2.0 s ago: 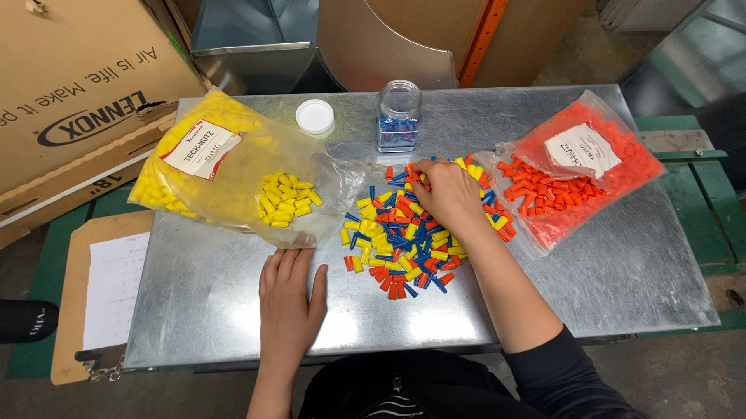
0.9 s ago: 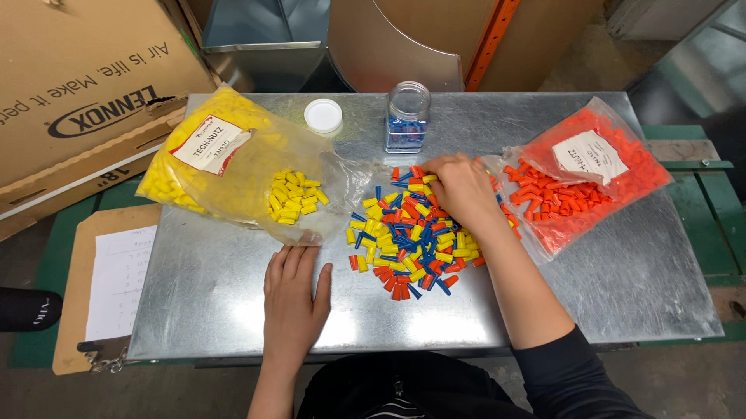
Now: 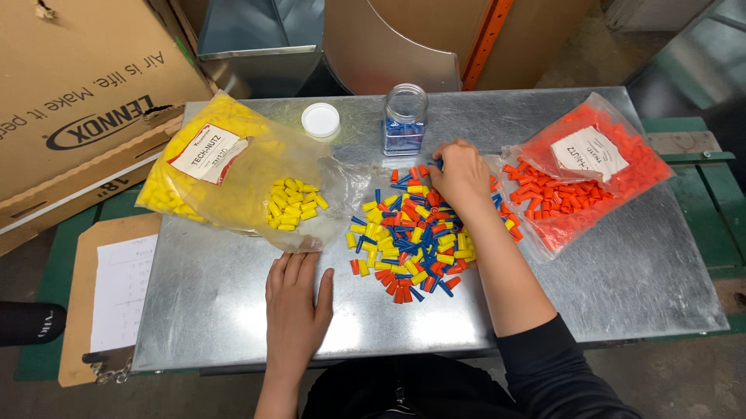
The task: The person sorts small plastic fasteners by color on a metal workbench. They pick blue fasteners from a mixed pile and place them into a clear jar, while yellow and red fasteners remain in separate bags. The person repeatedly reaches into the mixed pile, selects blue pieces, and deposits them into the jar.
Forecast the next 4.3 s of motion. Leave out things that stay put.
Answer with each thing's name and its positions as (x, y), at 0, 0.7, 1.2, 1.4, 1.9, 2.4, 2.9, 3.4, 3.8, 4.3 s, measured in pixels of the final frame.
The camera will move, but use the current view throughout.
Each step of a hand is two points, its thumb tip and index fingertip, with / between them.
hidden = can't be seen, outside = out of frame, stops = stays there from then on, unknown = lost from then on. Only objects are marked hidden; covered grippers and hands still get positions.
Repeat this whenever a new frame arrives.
blue plastic anchor: hidden (432, 170) (433, 158) (438, 161) (438, 102) hidden hidden hidden hidden hidden
blue plastic anchor: hidden hidden hidden hidden hidden (443, 162) (423, 92) hidden hidden hidden
red wire nut: (422, 171) (422, 171) (422, 171) (422, 171) (422, 171) (422, 171) (422, 171) (418, 171) (480, 206) hidden
right hand: (435, 166)/(437, 153) (434, 104)/(434, 84) (433, 163)/(433, 154) (428, 166)/(439, 156) (439, 115)/(434, 106) (432, 168)/(438, 155) (436, 88)/(436, 85) (419, 174)/(418, 166) (480, 211)/(475, 201) (537, 195)/(536, 186)

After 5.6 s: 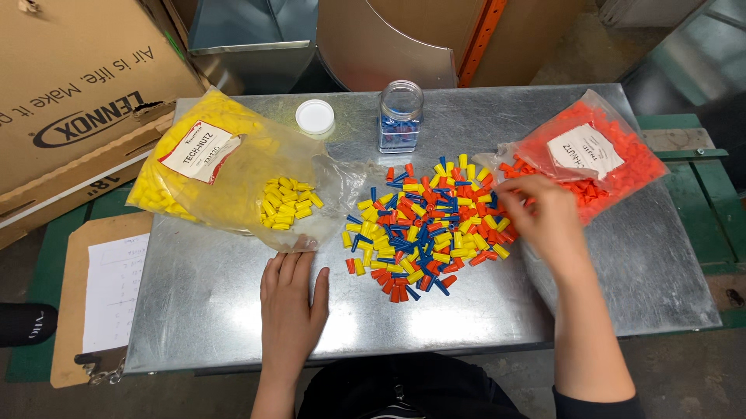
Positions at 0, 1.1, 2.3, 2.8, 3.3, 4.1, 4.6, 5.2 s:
red wire nut: (487, 180) (487, 180) (492, 171) (531, 208) hidden hidden hidden hidden
yellow wire nut: (483, 175) (483, 175) (483, 175) (483, 175) (480, 163) (303, 205) hidden hidden
yellow wire nut: (471, 172) (471, 172) (471, 172) (471, 172) (471, 172) (471, 172) (471, 164) (379, 189)
right hand: (516, 189)/(510, 180) (486, 194)/(489, 180) (495, 174)/(497, 164) (531, 202)/(521, 200) (489, 183)/(480, 173) (318, 217)/(315, 197) (478, 161)/(478, 155) (389, 185)/(392, 179)

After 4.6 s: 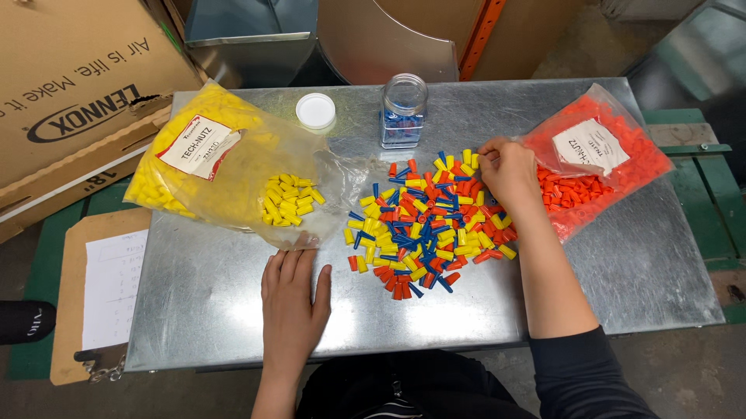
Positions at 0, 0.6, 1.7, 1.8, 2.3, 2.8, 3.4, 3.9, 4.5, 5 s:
yellow wire nut: (476, 161) (383, 187) hidden hidden hidden hidden hidden hidden hidden hidden
blue plastic anchor: (496, 193) (496, 193) (496, 193) (496, 193) (496, 193) (496, 193) (489, 191) (408, 88) hidden hidden
blue plastic anchor: (498, 202) (498, 202) (498, 202) (498, 202) (498, 202) (498, 202) (498, 202) (498, 202) (494, 201) (479, 158)
right hand: (482, 158)/(482, 151) (392, 183)/(395, 176) (353, 186)/(346, 167) (381, 176)/(373, 169) (445, 151)/(440, 151) (474, 117)/(467, 101) (503, 193)/(487, 189) (421, 91)/(421, 69) (502, 214)/(493, 204) (491, 178)/(483, 170)

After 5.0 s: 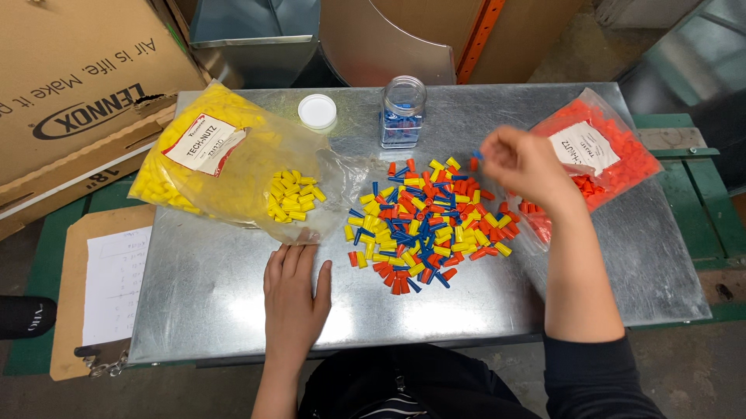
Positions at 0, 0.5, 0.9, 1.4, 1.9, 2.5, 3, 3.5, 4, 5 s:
red wire nut: hidden hidden hidden hidden (423, 164) (506, 188) hidden hidden hidden hidden
red wire nut: hidden hidden hidden hidden hidden hidden (514, 204) (542, 184) hidden hidden
red wire nut: hidden hidden hidden hidden hidden hidden (504, 210) (504, 210) (504, 210) (490, 199)
right hand: (488, 176)/(480, 168) (465, 103)/(449, 87) (490, 161)/(477, 147) (327, 172)/(322, 159) (414, 160)/(420, 154) (498, 197)/(503, 187) (525, 192)/(516, 184) (534, 189)/(530, 178) (516, 220)/(500, 210) (490, 204)/(488, 196)

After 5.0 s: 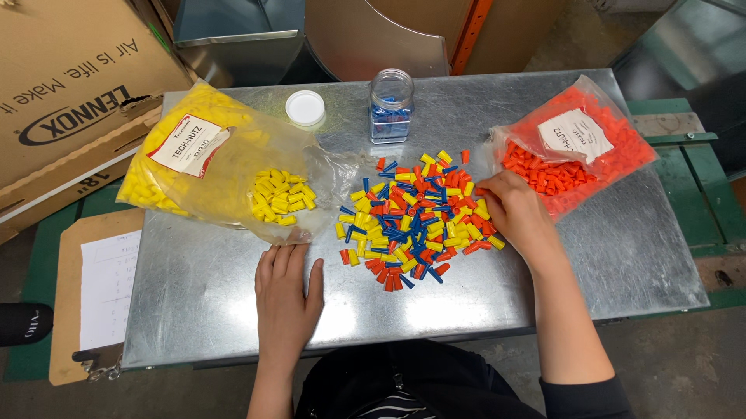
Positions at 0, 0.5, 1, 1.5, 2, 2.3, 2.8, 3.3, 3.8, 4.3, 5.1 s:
red wire nut: (480, 192) (560, 167) hidden hidden hidden hidden hidden hidden hidden hidden hidden
red wire nut: hidden (490, 195) (490, 195) (488, 192) (485, 191) (494, 198) (551, 171) hidden hidden hidden hidden
red wire nut: hidden hidden hidden hidden hidden hidden (475, 192) (474, 193) (553, 165) hidden hidden
red wire nut: (465, 156) (465, 156) (465, 156) (465, 156) (465, 156) (465, 156) (465, 156) (465, 156) (465, 156) (461, 158) (531, 170)
right hand: (482, 197)/(480, 189) (564, 167)/(564, 160) (501, 204)/(484, 186) (493, 195)/(491, 187) (489, 202)/(485, 181) (491, 206)/(490, 187) (552, 173)/(550, 160) (472, 193)/(479, 188) (553, 171)/(547, 164) (466, 164)/(456, 149) (523, 172)/(525, 171)

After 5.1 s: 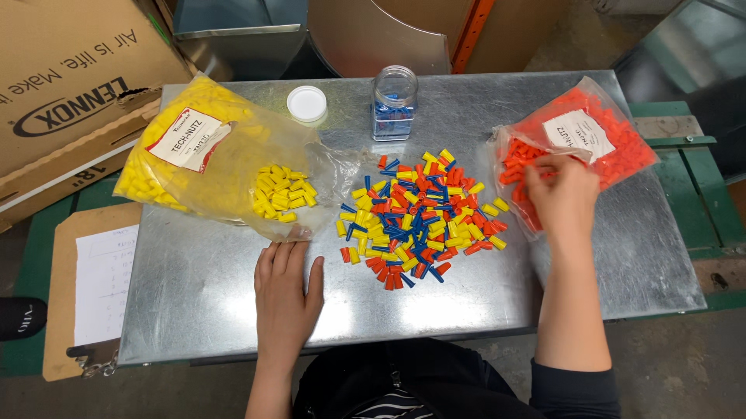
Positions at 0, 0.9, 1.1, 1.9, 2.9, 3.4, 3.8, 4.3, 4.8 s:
yellow wire nut: (501, 205) (425, 176) hidden hidden hidden hidden hidden hidden hidden
yellow wire nut: (490, 209) (490, 209) (490, 209) hidden (491, 202) (480, 188) (478, 187) (283, 194) hidden
right hand: (525, 171)/(526, 171) (425, 187)/(429, 169) (313, 197)/(314, 185) (481, 194)/(472, 183) (491, 205)/(483, 189) (488, 197)/(484, 191) (473, 197)/(476, 191) (296, 206)/(292, 190) (400, 158)/(392, 156)

